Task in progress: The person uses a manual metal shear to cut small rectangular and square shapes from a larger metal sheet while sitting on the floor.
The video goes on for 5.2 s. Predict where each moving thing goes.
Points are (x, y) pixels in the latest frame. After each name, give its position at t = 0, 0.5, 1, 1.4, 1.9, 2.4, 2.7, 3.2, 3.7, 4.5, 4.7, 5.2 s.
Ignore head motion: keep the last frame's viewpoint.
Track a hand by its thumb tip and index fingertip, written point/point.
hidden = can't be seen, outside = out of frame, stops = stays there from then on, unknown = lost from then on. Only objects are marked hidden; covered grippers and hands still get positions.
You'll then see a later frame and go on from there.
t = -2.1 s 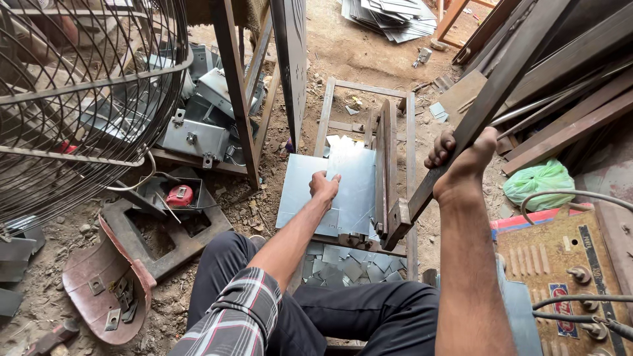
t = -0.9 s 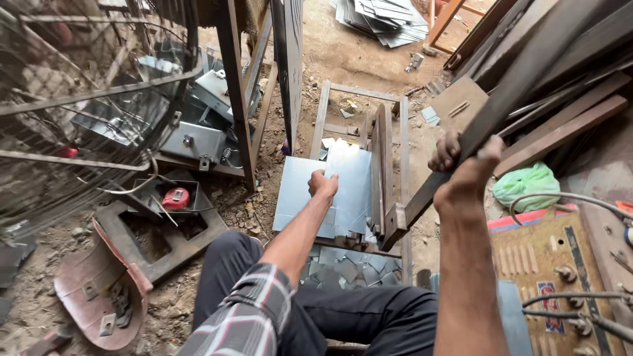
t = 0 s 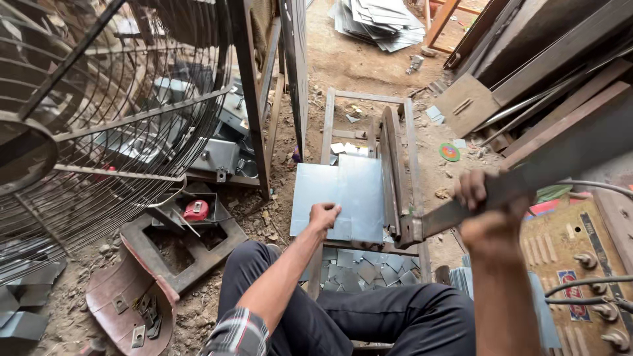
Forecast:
notched galvanized metal sheet: (360, 198) (378, 203) (375, 199) (375, 197) (373, 195) (375, 199) (379, 197) (373, 197) (355, 197) (342, 197) (342, 191) (346, 174)
long steel shear lever: (524, 179) (506, 120) (505, 108) (508, 115) (503, 119) (512, 158) (439, 336) (524, 199) (483, 112) (478, 125) (479, 125) (479, 119)
left hand: (341, 207)/(338, 207) (365, 210)/(362, 209) (365, 209)/(361, 209) (364, 205)/(359, 204) (361, 203)/(358, 202) (363, 208)/(357, 210) (364, 214)/(354, 216) (363, 216)/(356, 216) (332, 204)/(329, 203) (316, 203)/(311, 195) (322, 194)/(317, 188) (330, 170)/(320, 169)
right hand: (513, 165)/(492, 195) (494, 129)/(475, 156) (493, 124)/(470, 138) (496, 127)/(477, 148) (490, 125)/(477, 147) (502, 158)/(478, 174) (473, 329)/(451, 341) (503, 174)/(486, 211) (494, 128)/(453, 139) (470, 154)/(441, 174) stops

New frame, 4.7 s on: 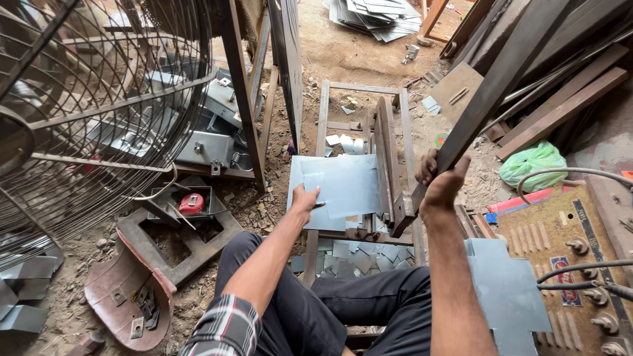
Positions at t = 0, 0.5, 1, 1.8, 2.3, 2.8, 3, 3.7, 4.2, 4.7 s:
notched galvanized metal sheet: (340, 186) (345, 169) (344, 167) (343, 167) (345, 166) (343, 165) (343, 165) (338, 171) (349, 163) (344, 167)
long steel shear lever: (477, 117) (477, 111) (474, 114) (473, 116) (478, 107) (473, 111) (475, 111) (435, 310) (469, 329) (513, 271)
left hand: (320, 189)/(316, 183) (329, 165)/(318, 164) (327, 161)/(319, 160) (326, 161)/(316, 160) (326, 160)/(318, 157) (326, 158)/(318, 155) (326, 158)/(317, 157) (325, 161)/(314, 159) (318, 163)/(315, 160) (317, 161)/(315, 165)
right hand: (466, 151)/(435, 169) (465, 151)/(433, 168) (462, 151)/(433, 169) (459, 149)/(432, 164) (473, 129)/(445, 150) (472, 129)/(445, 152) (479, 127)/(448, 151) (461, 289)/(448, 295) (480, 301)/(458, 315) (489, 226)/(472, 252)

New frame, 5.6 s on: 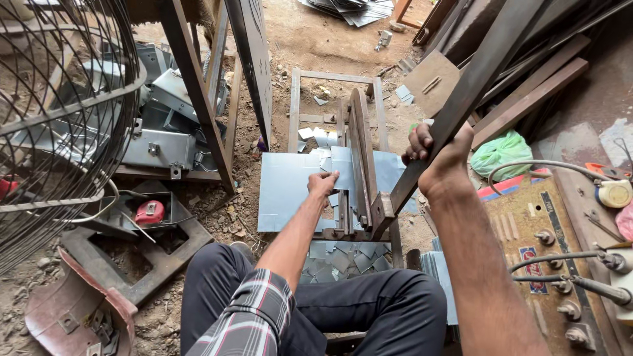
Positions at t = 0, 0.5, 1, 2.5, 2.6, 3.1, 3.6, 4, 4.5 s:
notched galvanized metal sheet: (370, 176) (370, 171) (376, 169) (357, 194) (362, 200) (331, 218) (316, 236) (319, 242) (302, 235)
long steel shear lever: (463, 99) (457, 101) (468, 229) (512, 113) (476, 95) (429, 165) stops
left hand: (337, 173)/(332, 176) (340, 166)/(335, 169) (342, 165)/(336, 168) (333, 175)/(329, 182) (332, 190)/(326, 194) (294, 214)/(298, 218) (265, 216)/(273, 222) (263, 216)/(271, 218) (237, 222)/(270, 211)
right hand: (445, 114)/(436, 141) (445, 119)/(435, 145) (463, 197)/(447, 222) (491, 136)/(459, 146) (475, 114)/(441, 116) (442, 219)/(435, 206) (381, 240)/(389, 232) (367, 241)/(362, 240) (342, 259)/(338, 256)

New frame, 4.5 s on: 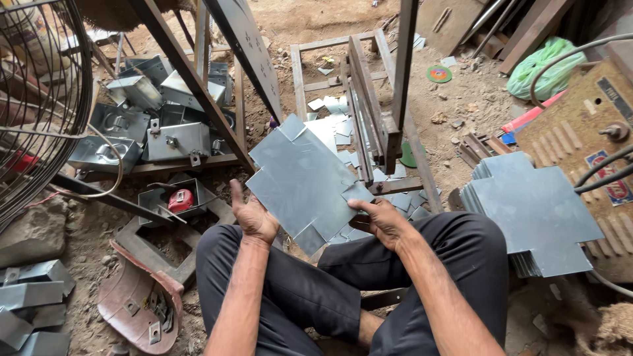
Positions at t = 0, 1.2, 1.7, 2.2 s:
notched galvanized metal sheet: (305, 184) (298, 198) (299, 206) (298, 207)
left hand: (234, 180)/(268, 166) (261, 187)/(280, 186) (268, 192)/(285, 195) (270, 188)/(284, 193)
right hand: (352, 201)/(349, 201) (343, 223)/(339, 207) (334, 240)/(331, 220) (336, 233)/(339, 223)

